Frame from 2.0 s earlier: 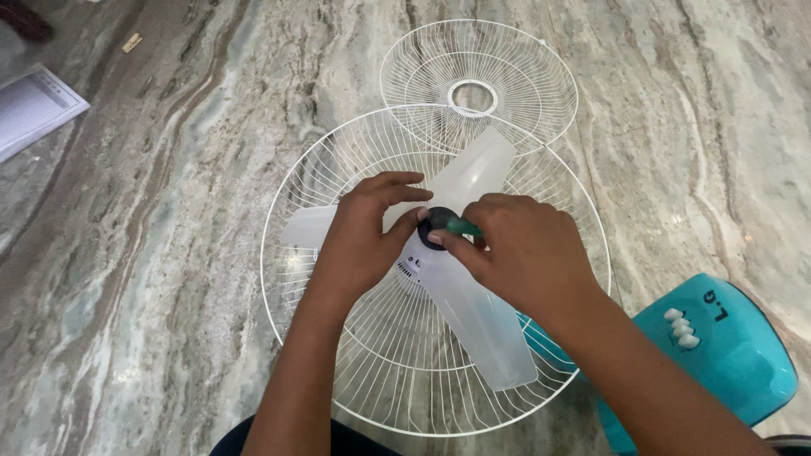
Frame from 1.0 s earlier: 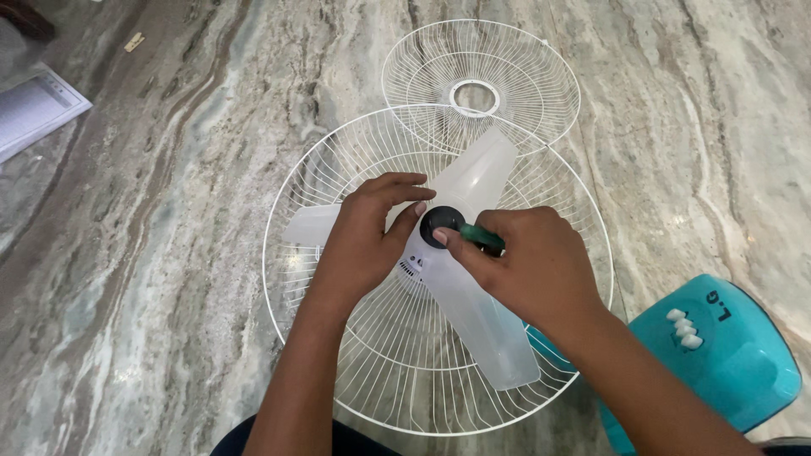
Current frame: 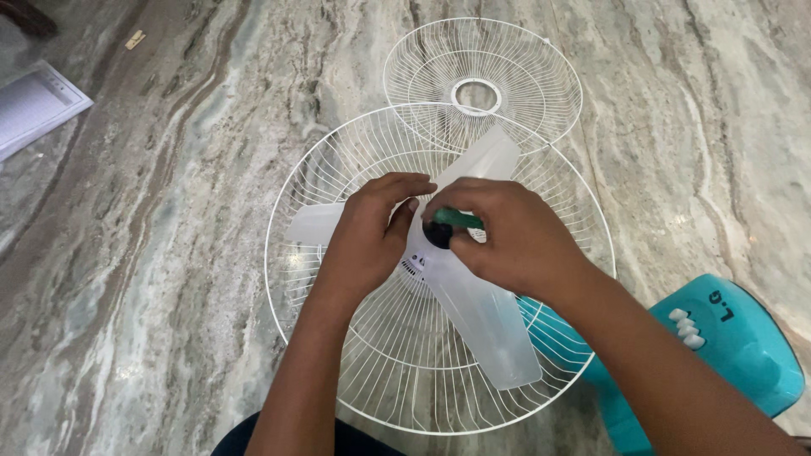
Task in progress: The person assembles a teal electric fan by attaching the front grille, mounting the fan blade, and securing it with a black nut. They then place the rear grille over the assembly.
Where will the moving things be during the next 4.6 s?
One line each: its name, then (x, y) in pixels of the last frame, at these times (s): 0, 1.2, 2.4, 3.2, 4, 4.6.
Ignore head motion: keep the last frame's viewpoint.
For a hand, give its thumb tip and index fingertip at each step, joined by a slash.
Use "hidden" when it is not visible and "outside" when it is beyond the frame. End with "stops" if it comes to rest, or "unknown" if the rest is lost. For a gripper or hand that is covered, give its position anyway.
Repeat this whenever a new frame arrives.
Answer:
black round blade nut: (441, 228) (443, 228) (442, 225) (439, 246) (445, 228) (448, 232)
green-handled screwdriver: (457, 220) (460, 210) (488, 204) (493, 227) (497, 234) (503, 238)
left hand: (412, 206)/(433, 188) (414, 203)/(431, 175) (433, 228)/(439, 202) (452, 235)/(449, 212) (456, 237)/(443, 213) (455, 244)/(447, 209)
right hand: (452, 240)/(433, 215) (451, 242)/(449, 216) (481, 222)/(465, 199) (472, 241)/(464, 217) (473, 227)/(468, 207) (478, 228)/(470, 209)

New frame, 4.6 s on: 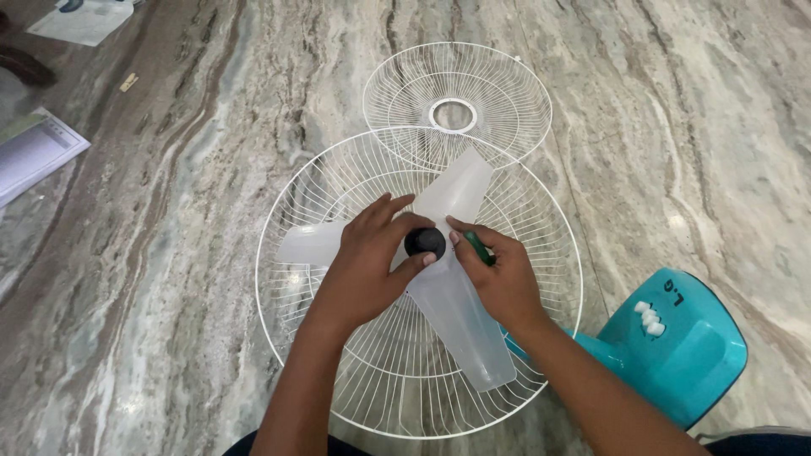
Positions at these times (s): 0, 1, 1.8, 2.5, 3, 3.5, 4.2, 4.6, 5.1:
black round blade nut: (424, 244) (426, 233) (430, 223) (433, 231) (444, 233) (437, 230) (435, 223) (432, 225) (431, 228)
green-handled screwdriver: (479, 247) (481, 258) (473, 254) (473, 259) (476, 238) (538, 132) hidden hidden hidden
white wire front grille: (456, 110) (456, 110) (456, 110) (456, 110) (456, 110) (456, 110) (461, 115) outside (411, 205)
left hand: (431, 256)/(422, 224) (432, 252)/(431, 224) (429, 251)/(422, 227) (430, 246)/(419, 225) (434, 246)/(416, 224) (432, 244)/(409, 220) (427, 240)/(404, 215) (429, 237)/(406, 212) (437, 227)/(416, 210)
right hand: (454, 239)/(448, 222) (463, 254)/(453, 222) (453, 252)/(446, 231) (454, 253)/(448, 231) (460, 230)/(458, 208) (523, 140)/(536, 140) (508, 155)/(508, 156) (565, 51)/outside (527, 254)/(498, 208)

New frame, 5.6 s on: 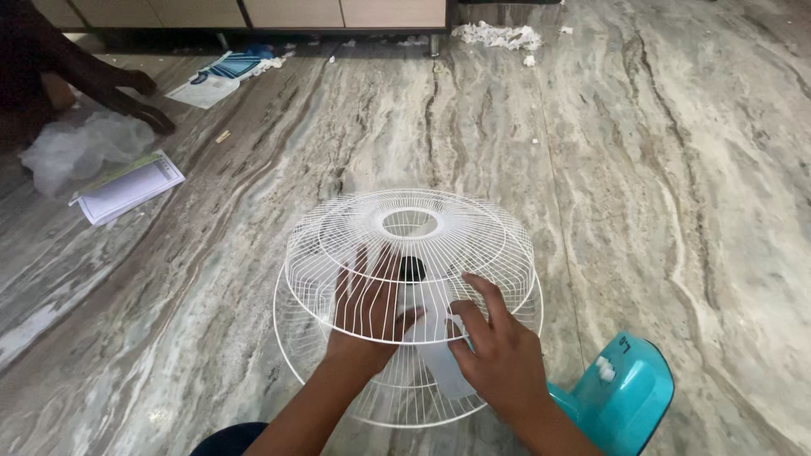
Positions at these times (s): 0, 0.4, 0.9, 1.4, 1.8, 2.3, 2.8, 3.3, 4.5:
green-handled screwdriver: hidden hidden (538, 293) (538, 297) (542, 297) (547, 305) (553, 318) (541, 320) hidden
white wire front grille: (409, 253) (406, 259) (405, 256) (397, 270) (406, 275) (406, 270) (403, 292) (395, 290) (403, 285)
left hand: (420, 304)/(407, 260) (292, 357)/(284, 332) (340, 289)/(311, 255) (346, 318)/(320, 271) (286, 278)/(258, 267) (295, 265)/(277, 251) (285, 312)/(267, 282) (287, 318)/(264, 286) (313, 292)/(275, 263)
right hand: (456, 340)/(461, 313) (441, 362)/(451, 331) (497, 283)/(520, 268) (494, 279)/(531, 270) (499, 282)/(527, 280) (503, 288)/(528, 301) (500, 321)/(529, 325) (492, 331)/(522, 323) (487, 408)/(491, 361)

